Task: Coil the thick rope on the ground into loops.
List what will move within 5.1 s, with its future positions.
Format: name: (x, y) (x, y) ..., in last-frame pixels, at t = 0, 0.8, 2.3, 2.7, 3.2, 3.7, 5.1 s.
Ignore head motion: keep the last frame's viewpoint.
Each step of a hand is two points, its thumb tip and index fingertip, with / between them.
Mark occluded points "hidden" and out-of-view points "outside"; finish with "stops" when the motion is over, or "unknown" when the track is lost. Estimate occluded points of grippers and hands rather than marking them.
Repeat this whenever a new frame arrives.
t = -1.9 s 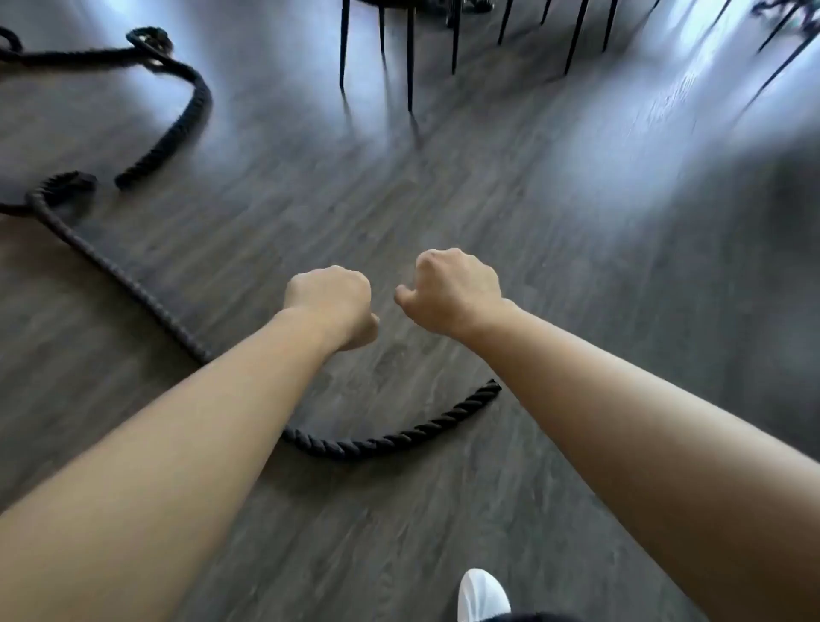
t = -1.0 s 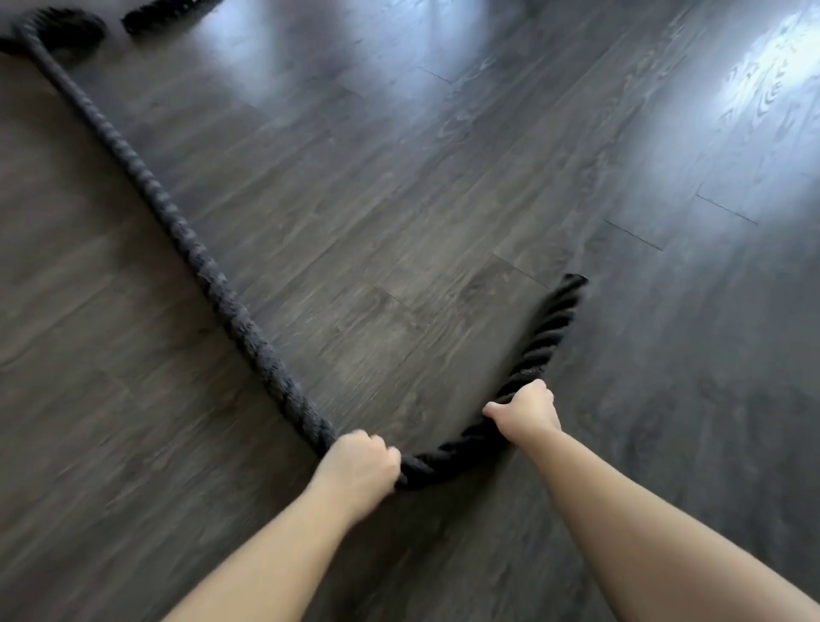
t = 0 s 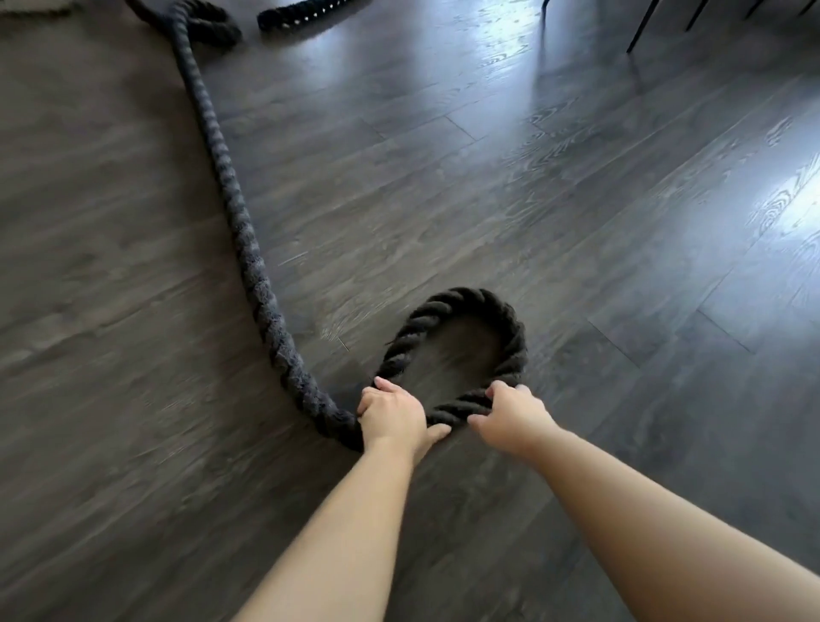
thick black twisted rope: (336, 423) (344, 397) (213, 208) (184, 176) (220, 169) (179, 130) (148, 62)
left hand: (447, 424)/(374, 378) (331, 400)/(305, 312) (227, 290)/(236, 245) (293, 241)/(262, 237) (234, 224)/(253, 195) (236, 195)/(207, 167) (135, 115)/(166, 80)
right hand: (467, 412)/(487, 392) (382, 368)/(413, 335) (287, 265)/(343, 233) (273, 191)/(305, 193) (279, 203)/(325, 174) (277, 152)/(294, 118) (214, 97)/(267, 83)

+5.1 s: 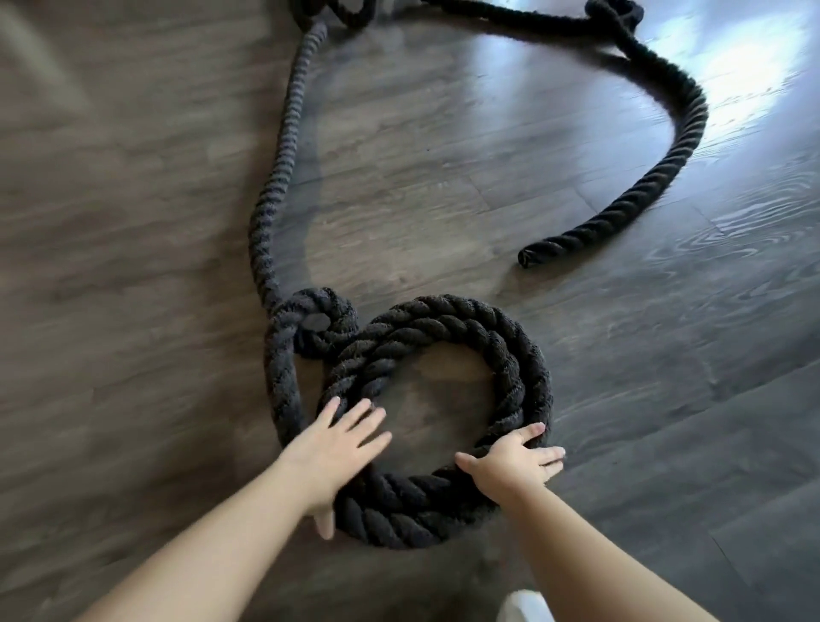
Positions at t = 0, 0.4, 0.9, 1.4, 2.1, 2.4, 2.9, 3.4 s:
thick black twisted rope: (365, 359) (389, 307) (379, 255) (374, 233) (303, 190) (304, 188) (277, 183) (272, 183)
left hand: (334, 529)/(389, 422) (346, 460)/(398, 359) (421, 413)/(414, 323) (367, 378)/(404, 298) (349, 280)/(350, 233) (319, 304)/(343, 241) (339, 286)/(327, 248) (337, 284)/(319, 246)
right hand: (454, 449)/(544, 423) (488, 394)/(554, 354) (456, 346)/(527, 315) (465, 320)/(512, 278) (393, 277)/(467, 283) (392, 275)/(463, 274) (385, 236)/(441, 206) (348, 221)/(417, 220)

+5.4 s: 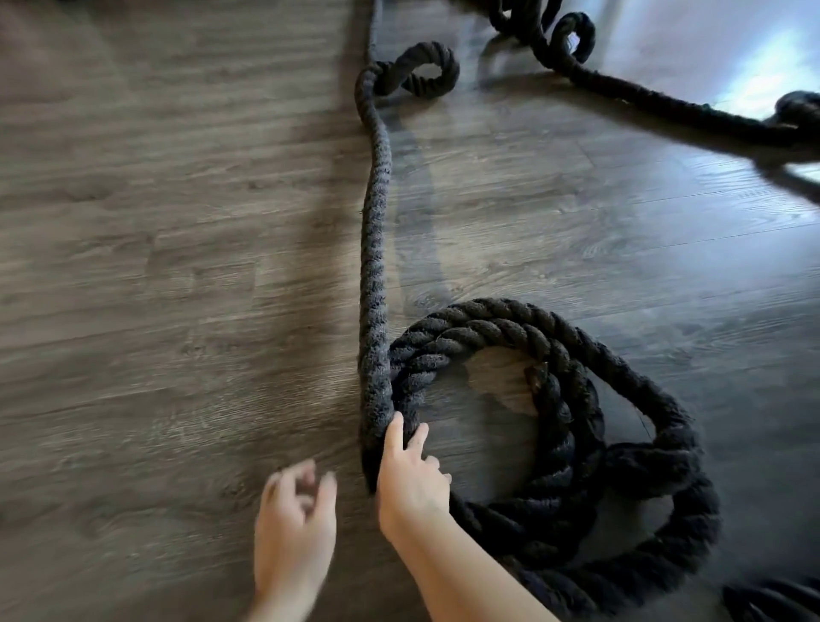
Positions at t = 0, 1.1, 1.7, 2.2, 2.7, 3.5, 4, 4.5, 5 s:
thick black twisted rope: (423, 353) (412, 369) (418, 363) (416, 328) (403, 248) (401, 223) (388, 197) (379, 200) (382, 166)
left hand: (324, 446)/(309, 445) (378, 439)/(348, 436) (413, 487)/(381, 410) (391, 499)/(433, 402) (465, 426)/(434, 347) (409, 369)/(440, 290) (438, 351)/(423, 281) (419, 346)/(432, 276) (425, 300)/(415, 237)
right hand: (390, 492)/(399, 411) (369, 517)/(426, 443) (384, 583)/(435, 465) (449, 553)/(445, 443) (510, 401)/(548, 319) (485, 300)/(543, 257) (460, 282)/(533, 269) (443, 295)/(524, 275) (464, 251)/(521, 214)

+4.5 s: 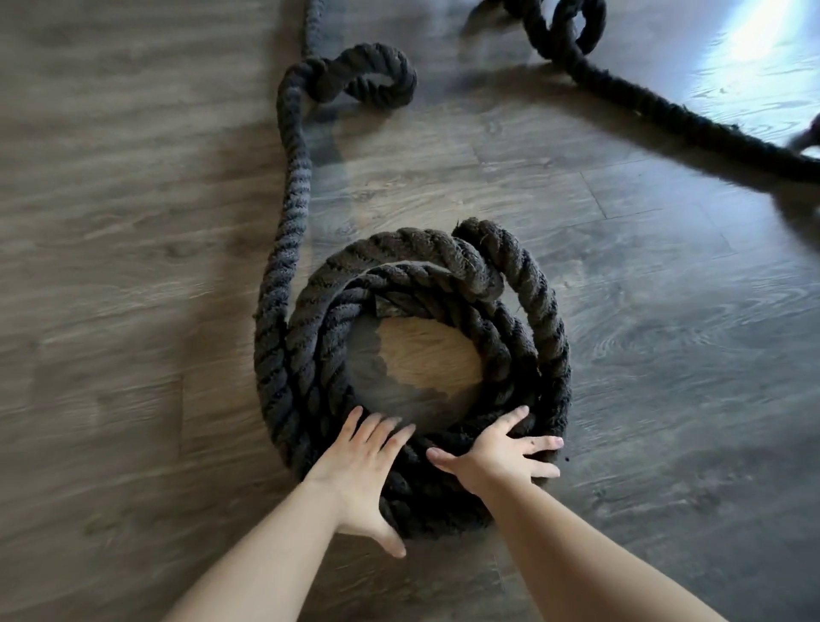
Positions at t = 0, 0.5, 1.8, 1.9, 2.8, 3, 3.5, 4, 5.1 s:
thick black twisted rope: (340, 308) (341, 253) (343, 167) (344, 144) (350, 106) (353, 96) (373, 71) (396, 38) (382, 45)
left hand: (401, 542)/(413, 412) (406, 453)/(389, 350) (383, 355)/(368, 268) (406, 334)/(374, 252) (337, 275)/(355, 210) (375, 261)/(364, 212) (442, 215)/(402, 177) (388, 108)/(380, 76) (350, 153)/(398, 124)
right hand: (427, 443)/(527, 403) (453, 371)/(522, 307) (453, 288)/(511, 260) (431, 282)/(494, 266) (422, 246)/(484, 216) (444, 222)/(493, 184) (474, 163)/(496, 116) (474, 156)/(498, 113) (482, 136)/(489, 91)

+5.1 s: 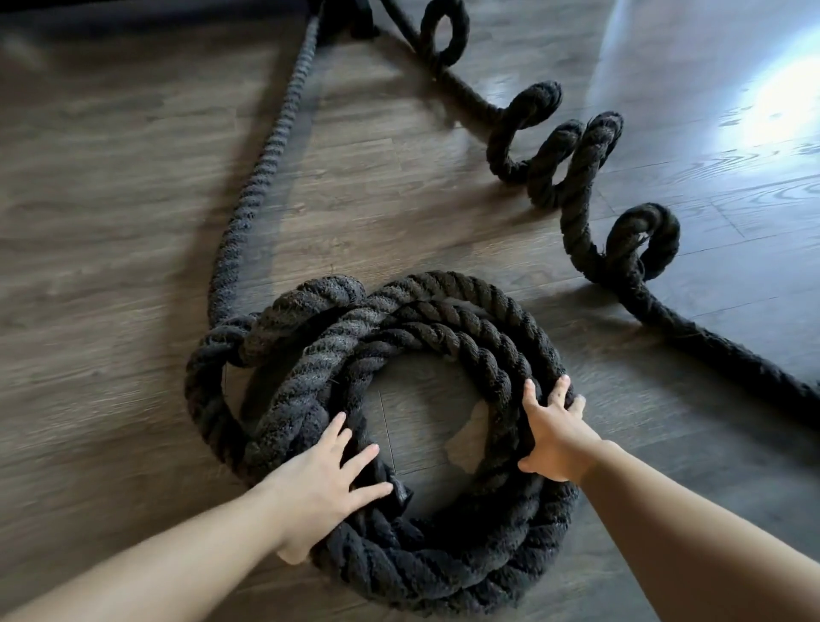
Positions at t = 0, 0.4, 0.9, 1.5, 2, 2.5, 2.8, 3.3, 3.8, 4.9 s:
thick black twisted rope: (372, 321) (348, 299) (381, 266) (357, 224) (349, 177) (340, 142) (320, 138) (306, 133) (305, 118) (352, 142)
left hand: (319, 521)/(395, 462) (353, 501)/(378, 388) (365, 360)/(362, 316) (366, 324)/(354, 312) (412, 262)/(370, 272) (314, 271)/(370, 225) (350, 254)/(364, 201) (368, 228)/(359, 201) (270, 243)/(313, 177) (317, 214)/(292, 156)
right hand: (524, 458)/(529, 373) (454, 422)/(548, 425) (433, 434)/(540, 438) (444, 346)/(525, 313) (459, 268)/(500, 216) (446, 229)/(472, 183) (439, 204)/(440, 155) (411, 207)/(472, 182) (408, 177)/(450, 144) (411, 112)/(443, 124)

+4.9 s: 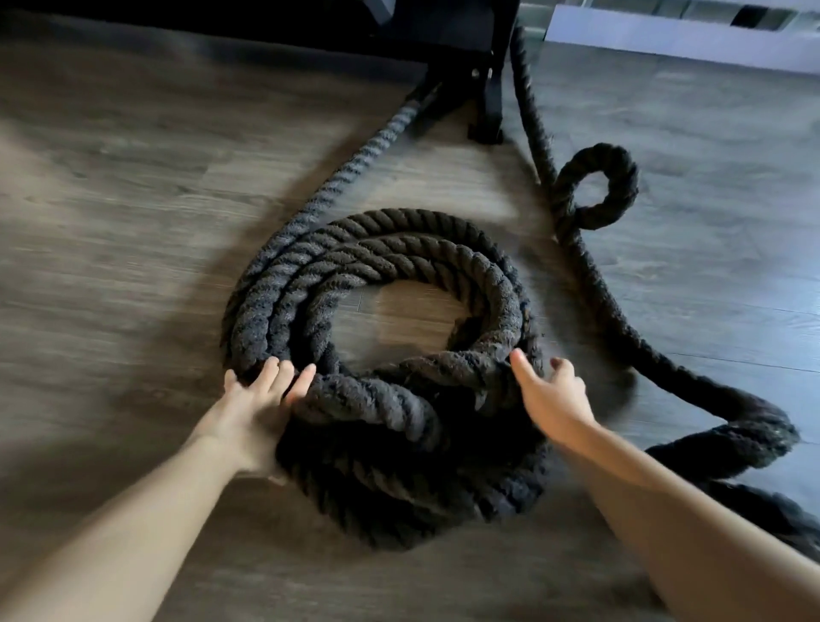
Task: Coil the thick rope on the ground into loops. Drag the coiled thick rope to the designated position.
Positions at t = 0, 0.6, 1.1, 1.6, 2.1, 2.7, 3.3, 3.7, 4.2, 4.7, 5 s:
thick black twisted rope: (397, 391) (420, 340) (444, 300) (450, 263) (437, 237) (432, 205) (464, 130) stops
left hand: (308, 471)/(306, 359) (377, 407)/(347, 328) (416, 396)/(381, 308) (354, 326)/(364, 259) (370, 291)/(356, 227) (400, 256)/(368, 203) (431, 233)/(410, 167) (575, 153)/(557, 119) unknown
right hand: (510, 356)/(555, 367) (459, 381)/(512, 359) (486, 336)/(518, 318) (492, 278)/(528, 245) (453, 254)/(498, 270) (437, 233)/(474, 229) (478, 196)/(504, 129) (605, 128)/(636, 134) unknown

